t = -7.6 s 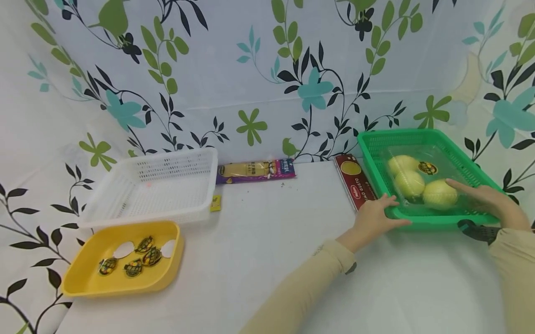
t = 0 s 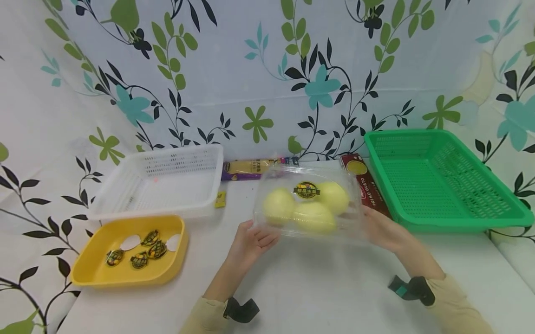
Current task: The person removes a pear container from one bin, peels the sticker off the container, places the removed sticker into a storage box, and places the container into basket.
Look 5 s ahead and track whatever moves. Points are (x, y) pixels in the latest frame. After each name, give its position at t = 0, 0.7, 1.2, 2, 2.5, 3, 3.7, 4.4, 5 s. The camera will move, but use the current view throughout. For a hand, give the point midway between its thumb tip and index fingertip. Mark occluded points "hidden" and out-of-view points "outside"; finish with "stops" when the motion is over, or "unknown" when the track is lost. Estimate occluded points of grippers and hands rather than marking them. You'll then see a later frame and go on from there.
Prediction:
clear plastic container of pears: (308, 201) (293, 218) (291, 227) (291, 232) stops
oval black and gold sticker with white back: (307, 190) (307, 190) (307, 190) (307, 190) (307, 190) (307, 190) (278, 225) (282, 222) (282, 222)
left hand: (258, 220) (250, 249) (251, 257) (251, 264) (247, 261) (243, 254) (242, 257) stops

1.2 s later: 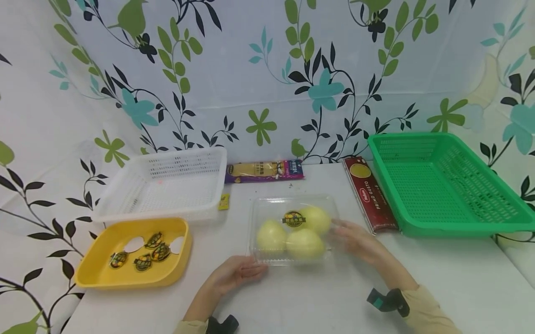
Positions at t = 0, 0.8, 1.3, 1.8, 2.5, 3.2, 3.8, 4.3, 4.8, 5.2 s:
right hand: (330, 225) (332, 229) (339, 213) (332, 187) (287, 217) (286, 224) (280, 227) (281, 226) stops

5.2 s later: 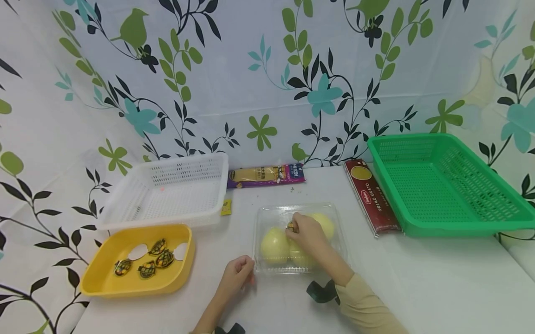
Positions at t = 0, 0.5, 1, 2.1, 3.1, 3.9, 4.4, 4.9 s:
oval black and gold sticker with white back: (292, 225) (292, 227) (290, 225) (298, 221) (308, 225) (318, 224) (300, 220) (259, 215)
left hand: (250, 265) (250, 266) (249, 267) (249, 267) (249, 267) (249, 267) (240, 258) (183, 258)
right hand: (287, 230) (284, 230) (286, 229) (292, 223) (311, 220) (322, 217) (305, 214) (266, 211)

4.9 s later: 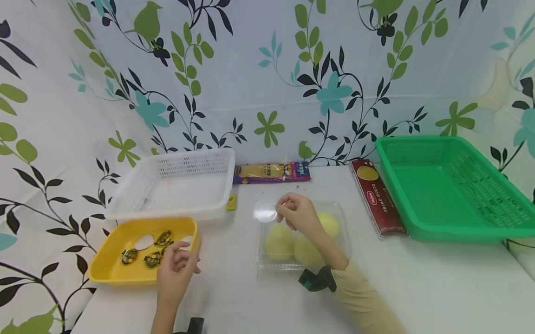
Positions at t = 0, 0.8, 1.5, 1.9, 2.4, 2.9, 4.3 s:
oval black and gold sticker with white back: (265, 212) (183, 236) (179, 253) (179, 254) (169, 250) stops
left hand: (189, 250) (136, 269) (139, 272) (139, 271) (138, 272) (152, 267) (248, 245)
right hand: (272, 208) (192, 234) (183, 251) (184, 250) (183, 250) (207, 242) (345, 236)

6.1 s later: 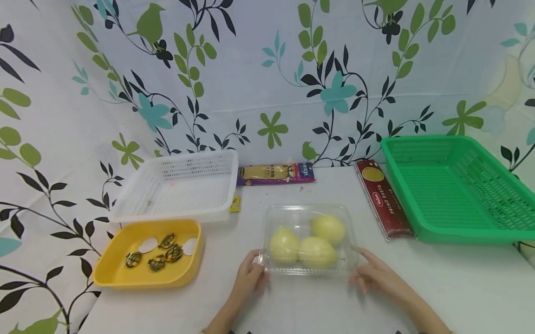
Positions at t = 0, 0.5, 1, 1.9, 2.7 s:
clear plastic container of pears: (308, 239) (302, 234) (275, 200) (228, 187) (205, 179)
left hand: (260, 258) (255, 254) (224, 222) (179, 200) (164, 192)
right hand: (350, 256) (341, 251) (315, 217) (262, 201) (237, 186)

